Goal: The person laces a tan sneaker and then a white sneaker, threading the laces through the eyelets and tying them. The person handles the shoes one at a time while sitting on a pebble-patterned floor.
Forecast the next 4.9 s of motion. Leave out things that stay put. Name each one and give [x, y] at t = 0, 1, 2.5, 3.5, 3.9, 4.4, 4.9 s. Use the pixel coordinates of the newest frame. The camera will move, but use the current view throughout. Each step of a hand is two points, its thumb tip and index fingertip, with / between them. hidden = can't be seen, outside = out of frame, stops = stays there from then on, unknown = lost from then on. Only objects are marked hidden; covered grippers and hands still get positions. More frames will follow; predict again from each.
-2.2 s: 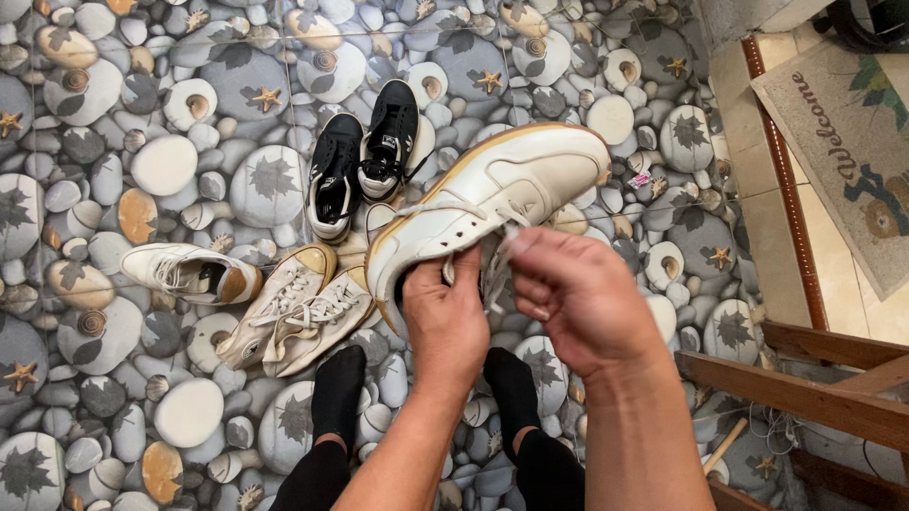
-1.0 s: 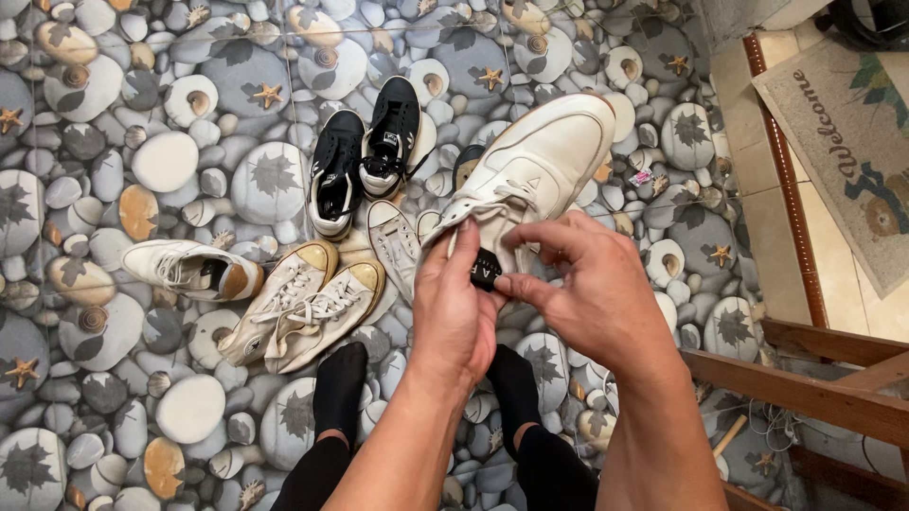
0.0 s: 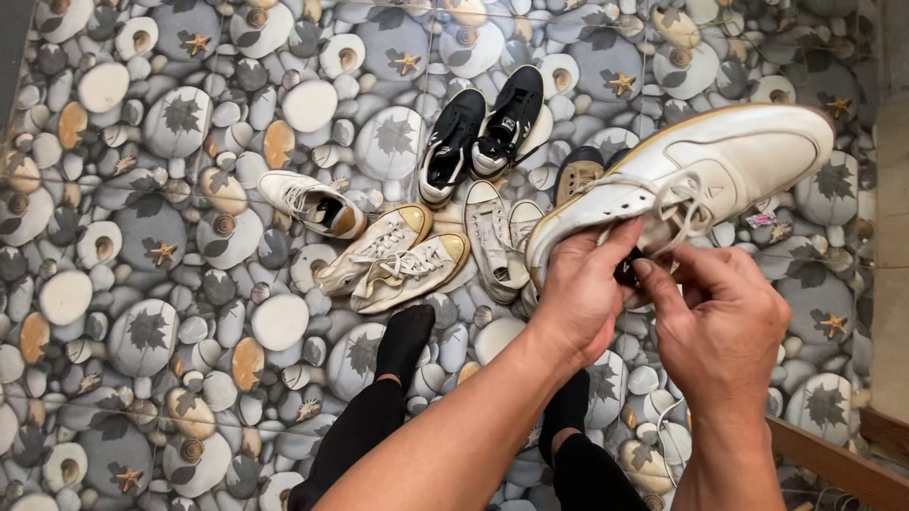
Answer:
white leather sneaker with gum sole: [675, 192] [700, 205] [699, 200] [693, 195] [680, 193] [695, 195] [675, 172]
white shoelace: [685, 207] [678, 223] [671, 218] [649, 221] [636, 252] [664, 222] [672, 198]
left hand: [631, 220]/[646, 206] [638, 243]/[660, 218] [632, 229]/[660, 214] [623, 226]/[654, 213] [609, 219]/[642, 205] [620, 227]/[652, 213] [602, 206]/[637, 188]
right hand: [644, 269]/[665, 252] [688, 250]/[699, 230] [645, 250]/[645, 247] [649, 253]/[654, 248] [629, 309]/[628, 309] [630, 267]/[630, 260] [659, 273]/[659, 262]

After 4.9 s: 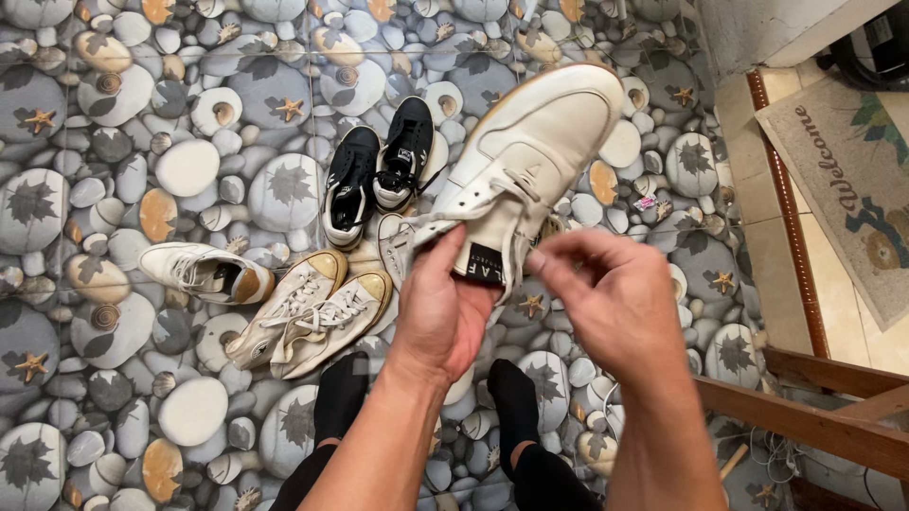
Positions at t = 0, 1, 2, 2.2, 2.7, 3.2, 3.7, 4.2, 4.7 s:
white leather sneaker with gum sole: [511, 177] [536, 188] [538, 193] [533, 196] [537, 204] [532, 205] [535, 207] [529, 223] [540, 208]
white shoelace: [517, 202] [518, 226] [538, 234] [524, 231] [543, 235] [532, 218] [552, 221] [541, 237] [552, 221]
left hand: [457, 223]/[486, 198] [503, 241]/[516, 219] [506, 261]/[507, 239] [507, 263]/[508, 243] [508, 264]/[508, 236] [510, 266]/[509, 234] [515, 269]/[513, 233] [517, 279]/[515, 241] [518, 273]/[523, 245]
right hand: [524, 274]/[523, 263] [538, 246]/[550, 221] [567, 221]/[566, 211] [564, 232]/[581, 213] [575, 222]/[579, 211] [573, 223]/[576, 220] [573, 222]/[575, 215] [604, 206]/[606, 208] [585, 217]/[583, 215]

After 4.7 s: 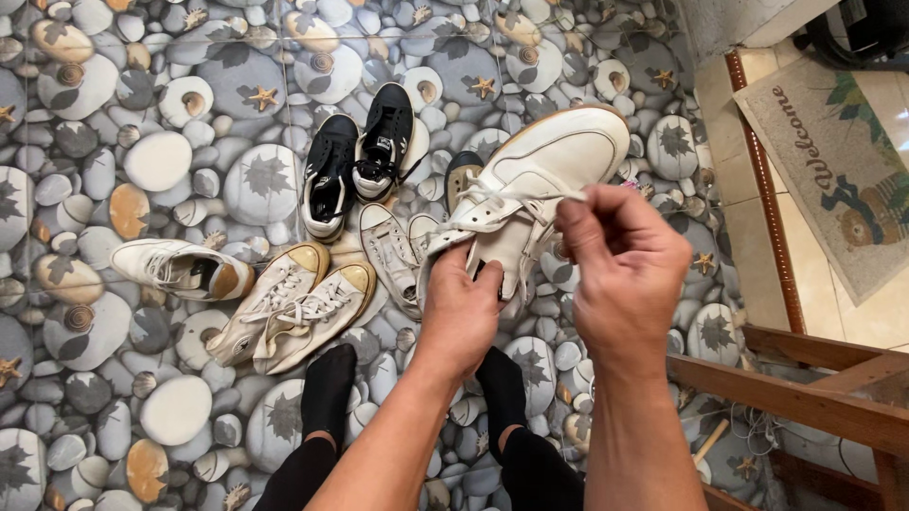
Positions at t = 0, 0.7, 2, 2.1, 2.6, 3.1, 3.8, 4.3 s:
white leather sneaker with gum sole: [523, 196] [530, 199] [511, 204] [510, 193] [516, 204] [509, 211] [502, 199] [501, 200]
white shoelace: [534, 210] [525, 216] [511, 221] [529, 207] [546, 235] [509, 228] [516, 218] [489, 214]
left hand: [502, 263]/[506, 234] [515, 274]/[517, 239] [485, 251]/[486, 225] [486, 253]/[490, 228] [480, 257]/[480, 228] [483, 264]/[492, 249] [481, 256]/[479, 224] [479, 271]/[474, 260]
right hand: [567, 205]/[565, 203] [542, 231]/[558, 217] [531, 210]/[524, 210] [581, 212]/[567, 212] [636, 228]/[599, 243] [528, 218]/[532, 218] [553, 218]/[570, 204] [503, 232]/[510, 225]

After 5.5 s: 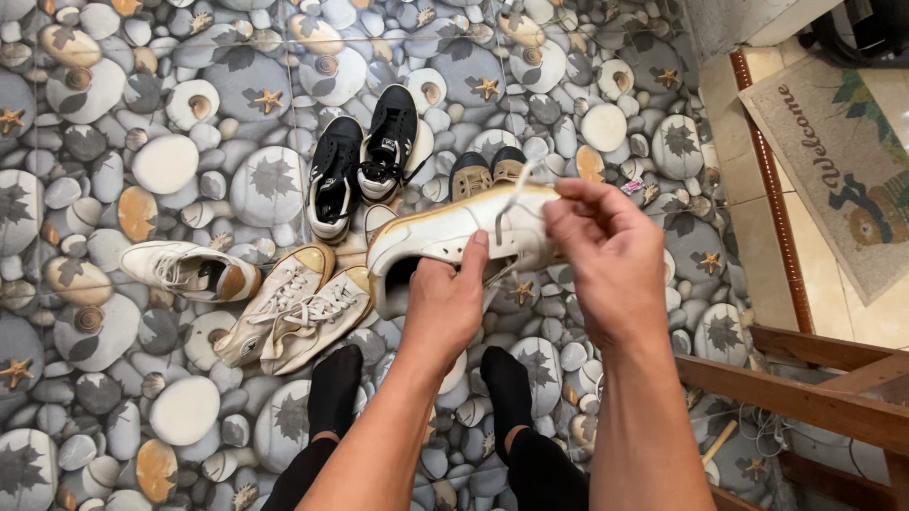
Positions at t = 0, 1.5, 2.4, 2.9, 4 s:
white leather sneaker with gum sole: [483, 238] [441, 258] [475, 233] [514, 213] [522, 181]
white shoelace: [517, 199] [625, 183] [488, 206] hidden hidden
left hand: [481, 235]/[483, 239] [467, 263]/[464, 284] [485, 233]/[485, 256] [452, 238]/[494, 235] [477, 225]/[511, 240]
right hand: [545, 204]/[547, 191] [718, 181]/[710, 198] [501, 234]/[502, 226] [497, 282]/[500, 266] [518, 249]/[494, 232]

